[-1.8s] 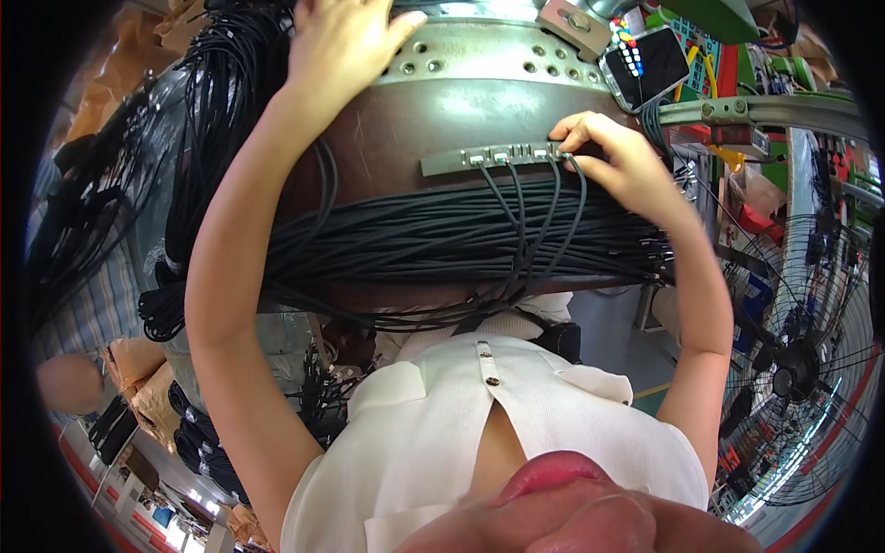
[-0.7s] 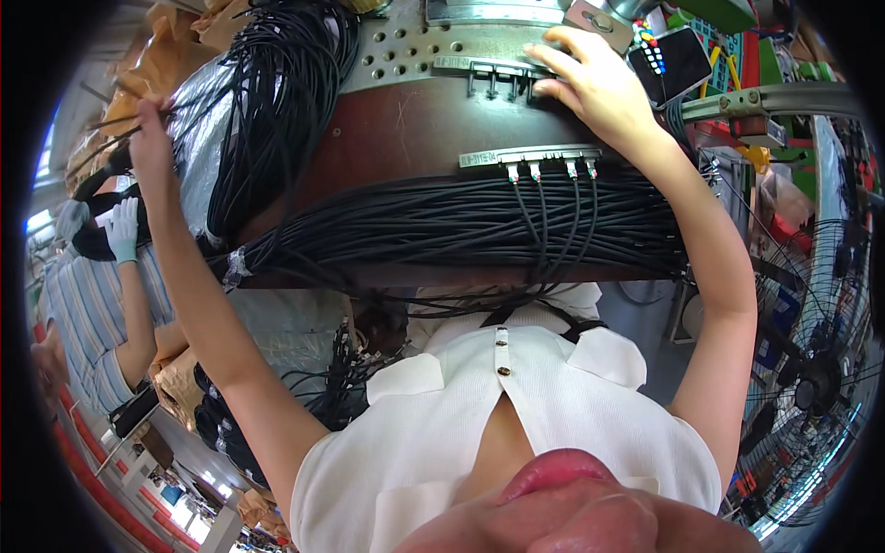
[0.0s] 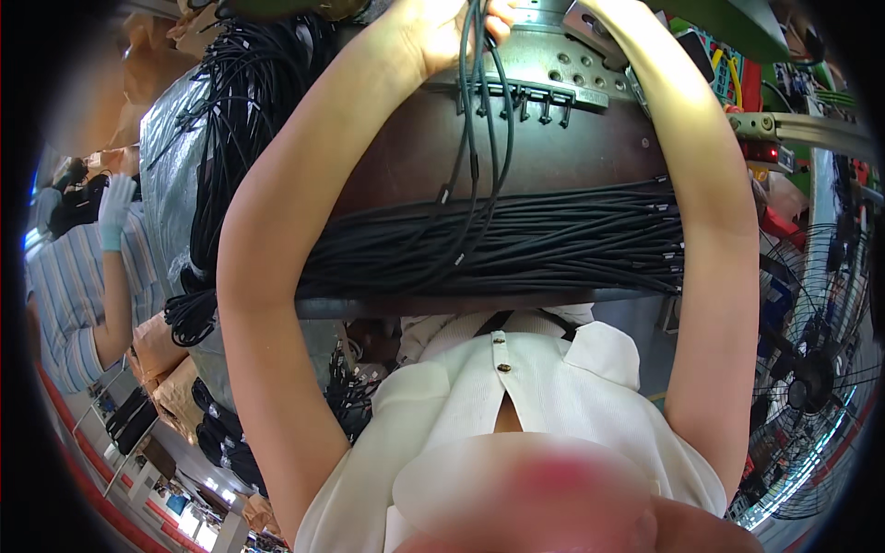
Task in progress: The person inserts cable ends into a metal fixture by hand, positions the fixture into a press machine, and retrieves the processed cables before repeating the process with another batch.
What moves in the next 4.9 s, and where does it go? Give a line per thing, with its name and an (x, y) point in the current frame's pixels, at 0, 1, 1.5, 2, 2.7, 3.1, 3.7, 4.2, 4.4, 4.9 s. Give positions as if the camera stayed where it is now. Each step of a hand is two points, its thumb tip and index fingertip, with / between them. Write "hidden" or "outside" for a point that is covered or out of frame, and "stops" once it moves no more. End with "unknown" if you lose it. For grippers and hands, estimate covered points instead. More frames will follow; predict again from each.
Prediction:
left hand: outside outside outside outside outside (451, 11)/outside (383, 293)/(371, 276) (387, 281)/(380, 268) (394, 290)/(383, 272) (565, 252)/(562, 226)
right hand: outside (543, 10)/outside outside outside outside (564, 17)/outside (622, 275)/(633, 256) (626, 262)/(640, 242) (629, 271)/(644, 254) (539, 112)/(524, 68)

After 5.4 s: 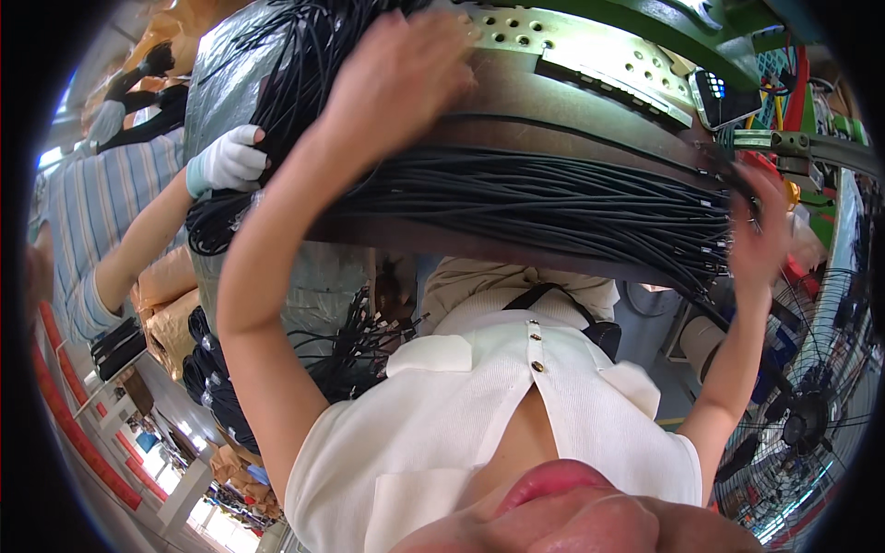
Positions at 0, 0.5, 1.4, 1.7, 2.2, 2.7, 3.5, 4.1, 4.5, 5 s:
slotted metal fixture bar: (615, 91) (615, 82) (611, 163) (619, 167) (612, 172) (611, 173) (602, 168) (612, 170) (623, 178) (624, 171)
black branched connector cable: (373, 48) (389, 58) stops
black branched connector cable: hidden hidden (614, 241) (586, 238) (581, 204) (575, 203) (610, 216) (566, 171) (589, 197) (593, 246)
left hand: (452, 76)/(462, 30) (475, 162)/(466, 142) (608, 273)/(613, 298) (587, 253)/(602, 256) (589, 223)/(602, 236) (583, 220)/(598, 228) (604, 228)/(622, 251) (556, 167)/(580, 195) (592, 184)/(609, 220) (571, 138)/(614, 152)
right hand: (735, 190)/(743, 168) (645, 110)/(654, 76) (643, 144)/(620, 124) (602, 161)/(589, 139) (622, 153)/(628, 147) (640, 170)/(645, 143) (634, 184)/(621, 167) (642, 179)/(641, 173) (651, 185)/(651, 164) (667, 187)/(671, 177)

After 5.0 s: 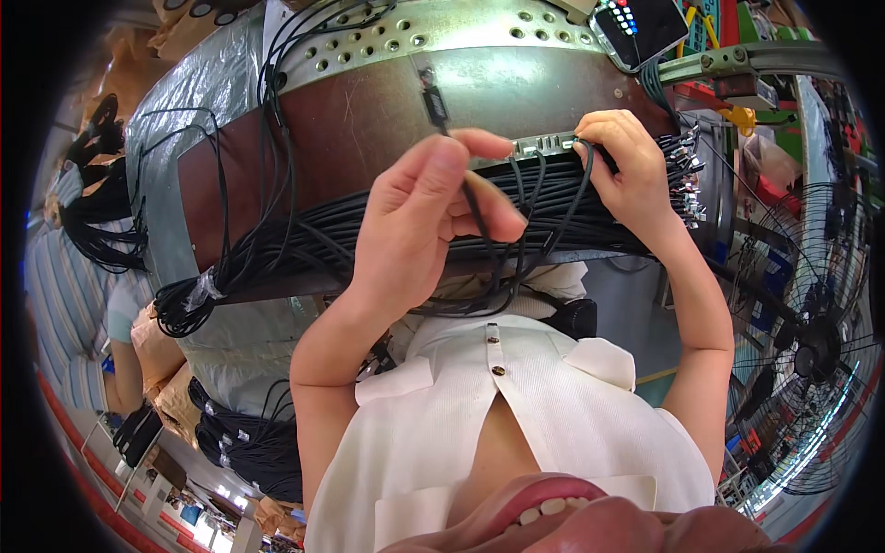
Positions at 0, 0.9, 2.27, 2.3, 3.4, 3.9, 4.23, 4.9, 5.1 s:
slotted metal fixture bar: (532, 147) (539, 146) (539, 146) (539, 146) (494, 156) hidden hidden hidden hidden
black branched connector cable: (274, 104) (274, 104) (489, 47) (491, 32) (279, 128) (244, 77) stops
black branched connector cable: (519, 235) (551, 223) (555, 219) (555, 219) (555, 219) (488, 93) (454, 75) (474, 103) (471, 101)
left hand: (432, 143)/(501, 135) (530, 236)/(516, 241) outside outside (274, 190)/(250, 176) (468, 84)/(500, 92) outside outside outside
right hand: (589, 148)/(588, 137) (627, 139)/(625, 124) outside outside (566, 139)/(550, 110) outside outside outside outside

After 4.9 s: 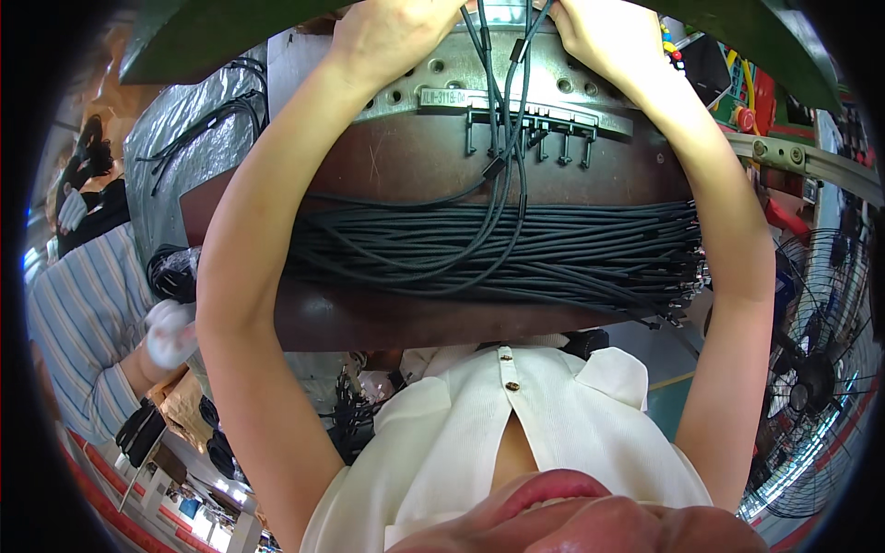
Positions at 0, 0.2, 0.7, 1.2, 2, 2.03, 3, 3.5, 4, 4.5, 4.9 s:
long tied bundle of black cables: (456, 252) (456, 252) (456, 252) (456, 252) (456, 252) (456, 252) (456, 252) (456, 252) (456, 252) (397, 218) (459, 211)
black branched connector cable: (505, 159) (501, 157) (487, 168) stops
left hand: outside outside outside outside outside outside (400, 320)/(386, 303) (392, 296)/(380, 282) (426, 343)/(420, 318) (506, 323)/(520, 264) (371, 288)/(336, 223)
right hand: (560, 8)/outside (554, 4)/outside (545, 0)/outside outside outside outside (629, 302)/(633, 279) (628, 279)/(628, 262) (608, 362)/(598, 340) (496, 252)/(476, 207) (603, 247)/(618, 173)

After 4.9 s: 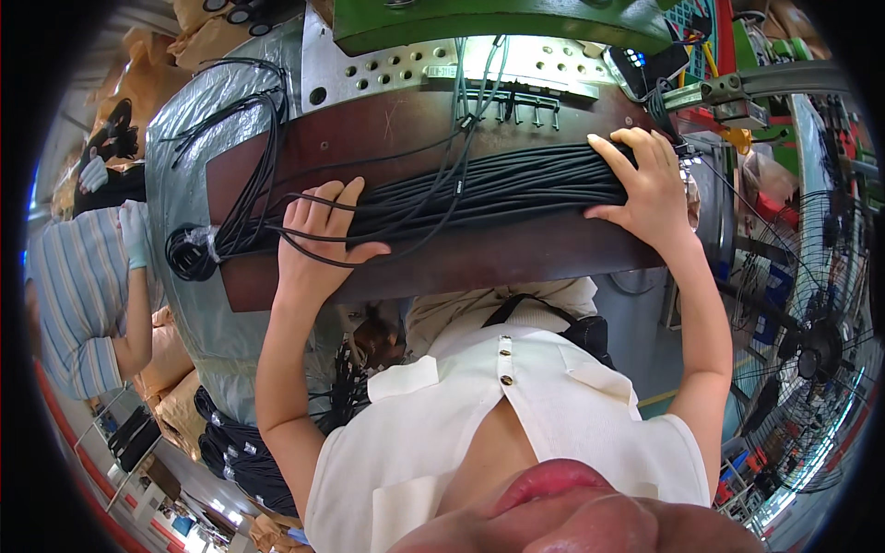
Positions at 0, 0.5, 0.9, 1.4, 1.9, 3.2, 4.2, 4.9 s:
slotted metal fixture bar: (514, 80) (514, 80) (514, 80) (514, 80) (514, 80) (539, 150) (538, 149) (532, 147)
black branched connector cable: hidden hidden hidden (589, 223) (703, 217) (510, 185) (530, 215) (517, 218)
black plastic comb-shaped runner: (512, 105) (512, 105) (723, 180) hidden hidden hidden hidden hidden
left hand: (381, 247)/(357, 179) (327, 202)/(336, 188) (342, 218)/(338, 202) (437, 251)/(417, 236) (698, 224)/(684, 249) (516, 192)/(538, 208) (531, 230)/(544, 238) (517, 213)/(535, 212)
right hand: (593, 211)/(598, 138) (551, 111)/(559, 87) (731, 212)/(741, 200) (605, 252)/(602, 240) (565, 224)/(570, 193) (553, 163)/(556, 135) (559, 139)/(539, 149) (561, 144)/(562, 130)

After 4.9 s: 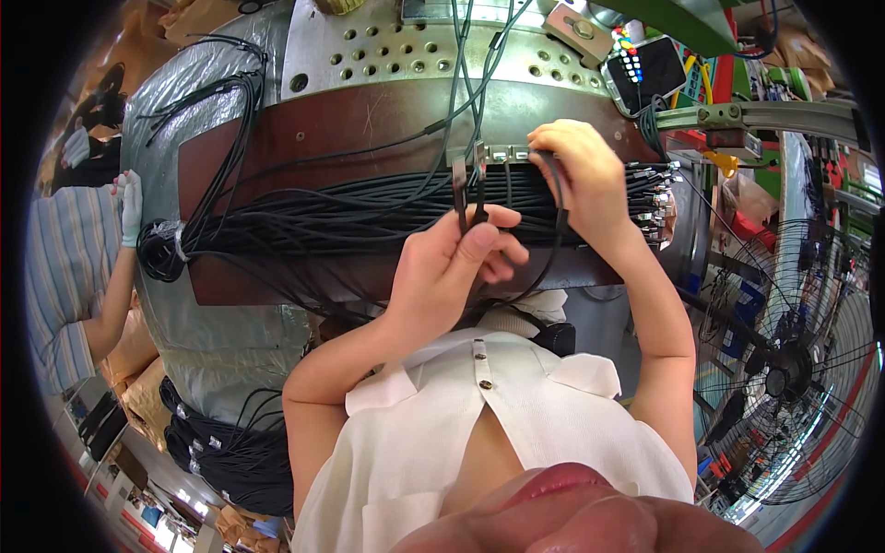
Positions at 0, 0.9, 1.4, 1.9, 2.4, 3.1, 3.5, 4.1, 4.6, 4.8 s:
slotted metal fixture bar: (512, 155) (516, 154) (522, 157) (518, 152) (535, 158) (535, 158) (523, 155) hidden hidden hidden
black branched connector cable: (449, 124) (449, 124) (449, 124) (449, 124) (484, 98) (271, 189) (241, 86) (252, 65) stops
black branched connector cable: (491, 228) (513, 225) (528, 219) (547, 231) (535, 242) (535, 242) (535, 242) (437, 123) (458, 121) (467, 126)
black plastic comb-shaped runner: hidden hidden hidden hidden hidden (481, 68) (481, 103) stops
left hand: (492, 225)/(510, 223) (512, 204)/(531, 176) (516, 184)/(538, 222) (527, 222)/(522, 198) (504, 23)/(526, 40) (236, 101)/(241, 127) (242, 99)/(259, 114) outside outside outside/(512, 4)
right hand: (542, 154)/(545, 140) (571, 157)/(574, 146) (578, 170)/(570, 156) (587, 161)/(587, 152) (568, 5)/outside (512, 76)/(509, 72) (542, 160)/(535, 137) (502, 17)/(502, 9) (519, 11)/outside (531, 8)/outside

